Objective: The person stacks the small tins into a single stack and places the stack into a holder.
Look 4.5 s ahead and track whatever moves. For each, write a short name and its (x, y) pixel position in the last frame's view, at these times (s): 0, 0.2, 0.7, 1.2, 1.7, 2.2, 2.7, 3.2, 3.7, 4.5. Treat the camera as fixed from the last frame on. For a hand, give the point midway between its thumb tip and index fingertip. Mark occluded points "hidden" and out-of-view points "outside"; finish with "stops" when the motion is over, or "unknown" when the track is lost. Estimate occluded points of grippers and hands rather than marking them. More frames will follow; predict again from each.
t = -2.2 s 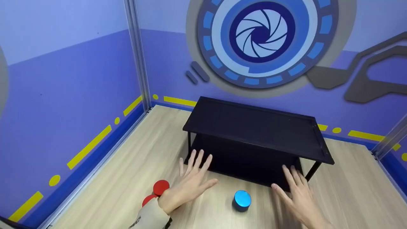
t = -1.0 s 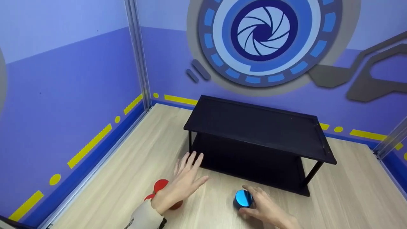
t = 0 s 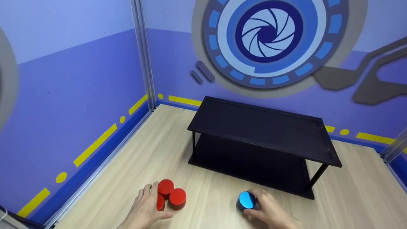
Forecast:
small round red tin: (160, 202) (160, 202) (158, 203) (155, 200) (158, 190) (170, 182) (181, 181) (194, 179) (204, 178) (215, 177)
left hand: (168, 200) (165, 203) (161, 206) (159, 203) (160, 192) (174, 185) (185, 183) (198, 182) (207, 180) (218, 180)

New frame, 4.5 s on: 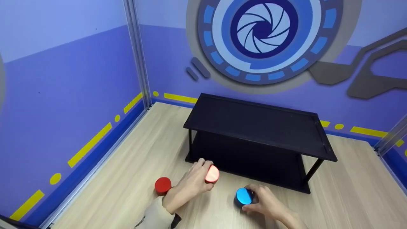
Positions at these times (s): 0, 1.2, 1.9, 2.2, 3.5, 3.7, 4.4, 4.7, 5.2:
small round red tin: (211, 175) (230, 179) (237, 184) (240, 187) (247, 192) stops
left hand: (215, 177) (234, 181) (241, 186) (245, 189) (251, 196) (251, 196) (251, 194) (249, 193) (237, 187)

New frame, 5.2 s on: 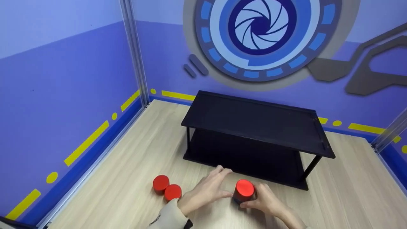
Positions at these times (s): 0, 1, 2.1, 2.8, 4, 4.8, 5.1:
small round red tin: (161, 184) (161, 184) (161, 184) (162, 183) (161, 180) (168, 173) (173, 172)
left hand: (235, 184) (204, 168) (172, 170) (166, 181) (165, 182) (174, 174) (179, 173)

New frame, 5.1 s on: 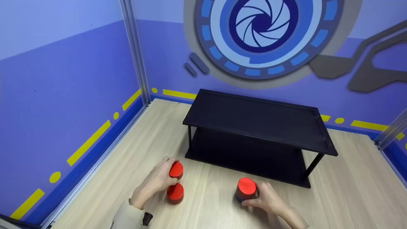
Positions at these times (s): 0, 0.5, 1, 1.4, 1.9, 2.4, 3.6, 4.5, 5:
small round red tin: (176, 170) (182, 171) (187, 171) (192, 171) (198, 170) (203, 170) (218, 169) (232, 170) (238, 172)
left hand: (181, 172) (188, 173) (192, 172) (196, 173) (202, 172) (207, 172) (223, 171) (236, 172) (243, 175)

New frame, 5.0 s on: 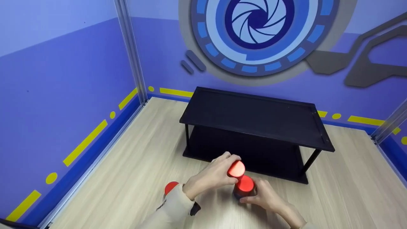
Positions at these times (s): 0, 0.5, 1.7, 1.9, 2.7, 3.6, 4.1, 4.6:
small round red tin: (236, 169) (242, 173) (247, 178) stops
left hand: (241, 172) (247, 175) (252, 180) (253, 181) (253, 179) (207, 175) (184, 185) (179, 193)

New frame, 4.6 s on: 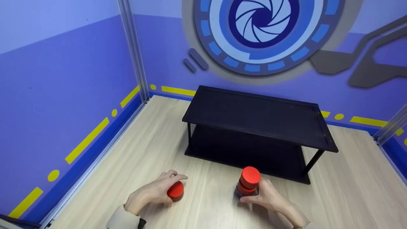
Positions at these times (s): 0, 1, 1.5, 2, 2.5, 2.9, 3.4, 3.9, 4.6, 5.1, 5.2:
small round red tin: (176, 191) (175, 189) (180, 185) (185, 182) (191, 179) (198, 177) (205, 175) (212, 173) (224, 171) (231, 168) (233, 168)
left hand: (181, 192) (181, 193) (185, 189) (190, 185) (195, 181) (202, 178) (210, 177) (217, 176) (229, 174) (236, 171) (239, 171)

